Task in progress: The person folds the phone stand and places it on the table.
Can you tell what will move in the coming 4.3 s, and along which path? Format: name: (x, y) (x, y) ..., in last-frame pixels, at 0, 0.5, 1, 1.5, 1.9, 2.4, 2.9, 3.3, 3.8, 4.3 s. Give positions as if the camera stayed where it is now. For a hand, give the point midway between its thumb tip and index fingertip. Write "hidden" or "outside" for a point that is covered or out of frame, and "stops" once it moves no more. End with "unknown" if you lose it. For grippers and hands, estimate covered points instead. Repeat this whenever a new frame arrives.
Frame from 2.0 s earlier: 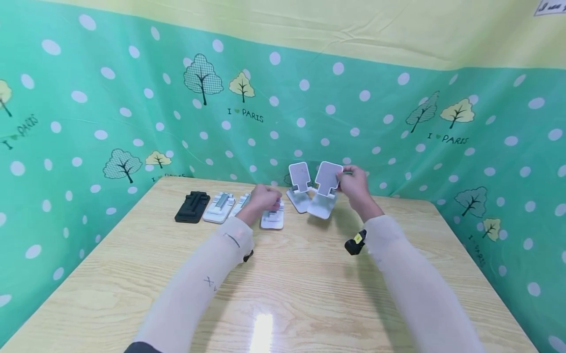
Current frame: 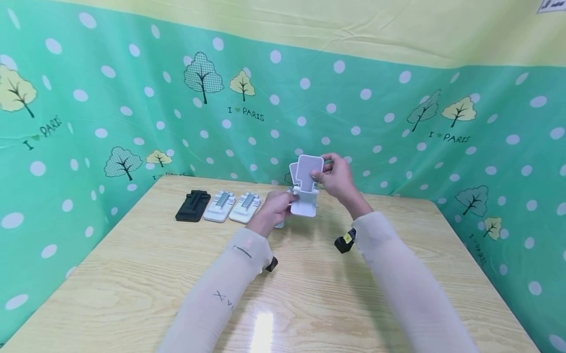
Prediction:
right hand: (314, 167) (316, 168) (316, 170) (317, 170) (317, 170) (315, 166) (310, 162) (309, 164) (307, 170) (304, 176)

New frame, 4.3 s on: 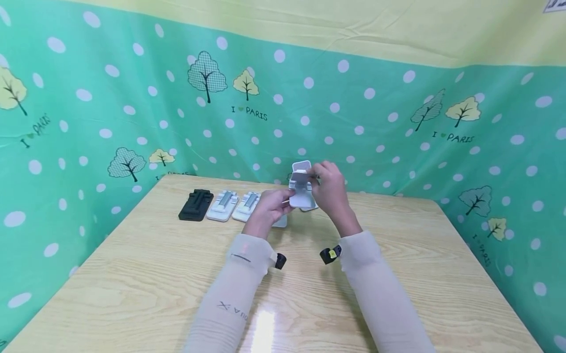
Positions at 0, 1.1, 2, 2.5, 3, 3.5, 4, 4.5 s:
white folding phone stand: (301, 190) (296, 189) (298, 190) (298, 192) (300, 200) (302, 210) (301, 215) (302, 220)
white folding phone stand: (302, 169) (302, 169) (302, 169) (302, 169) (302, 169) (302, 169) (303, 184) (304, 184)
left hand: (293, 192) (286, 187) (287, 187) (287, 189) (289, 197) (290, 205) (291, 211) (293, 214)
right hand: (308, 176) (302, 186) (304, 203) (305, 207) (311, 198) (315, 177) (310, 174) (307, 174)

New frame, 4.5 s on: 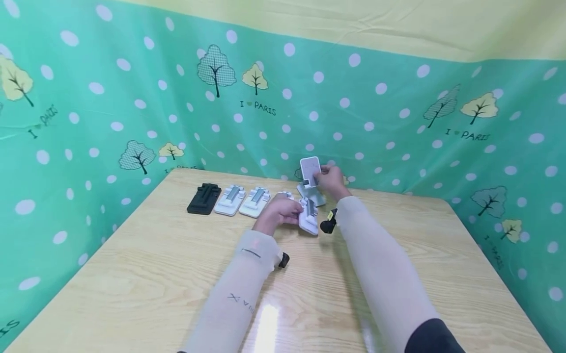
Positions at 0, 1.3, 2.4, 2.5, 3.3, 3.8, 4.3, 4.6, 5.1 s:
white folding phone stand: (312, 181) (323, 165) (332, 171) (332, 172) (330, 171) (329, 170) (329, 175) stops
left hand: (300, 211) (299, 204) (298, 201) (300, 200) (317, 184) (317, 186) (318, 189) stops
right hand: (315, 171) (326, 155) (336, 160) (336, 161) (334, 159) (334, 157) (327, 151) stops

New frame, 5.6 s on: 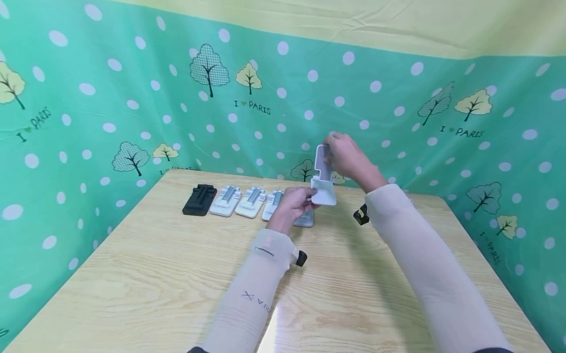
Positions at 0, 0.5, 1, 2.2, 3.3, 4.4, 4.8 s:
right hand: (323, 154) (324, 156) (324, 155) (323, 153) (328, 160) (325, 168) (323, 173)

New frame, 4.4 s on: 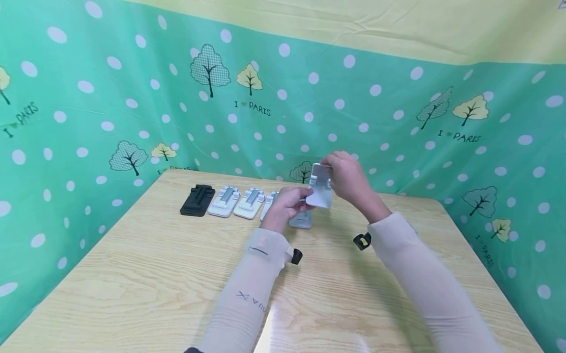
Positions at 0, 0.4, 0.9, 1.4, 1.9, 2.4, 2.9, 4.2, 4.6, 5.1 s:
white folding phone stand: (320, 186) (319, 187) (318, 189) (315, 190) (314, 189) (311, 188) (312, 187) (322, 197) (326, 202) (354, 226)
left hand: (311, 191) (310, 189) (309, 190) (308, 189) (305, 181) (305, 181) (305, 183) (315, 196) (322, 201) (325, 203)
right hand: (325, 170) (323, 175) (321, 179) (317, 183) (316, 189) (314, 194) (313, 198) (320, 211) (328, 213) (337, 206)

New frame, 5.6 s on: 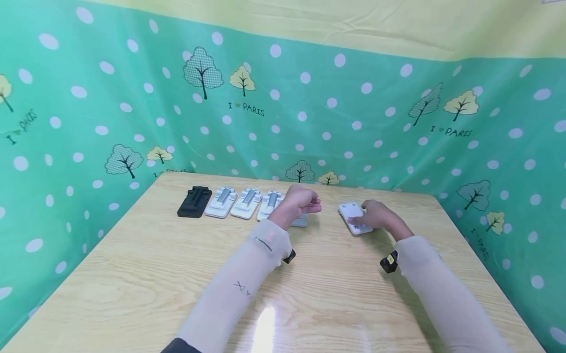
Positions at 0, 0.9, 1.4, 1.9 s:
white folding phone stand: (355, 218) (332, 213) (313, 212) hidden
left hand: (315, 197) (301, 196) (297, 196) unknown
right hand: (355, 213) (328, 210) (315, 212) unknown

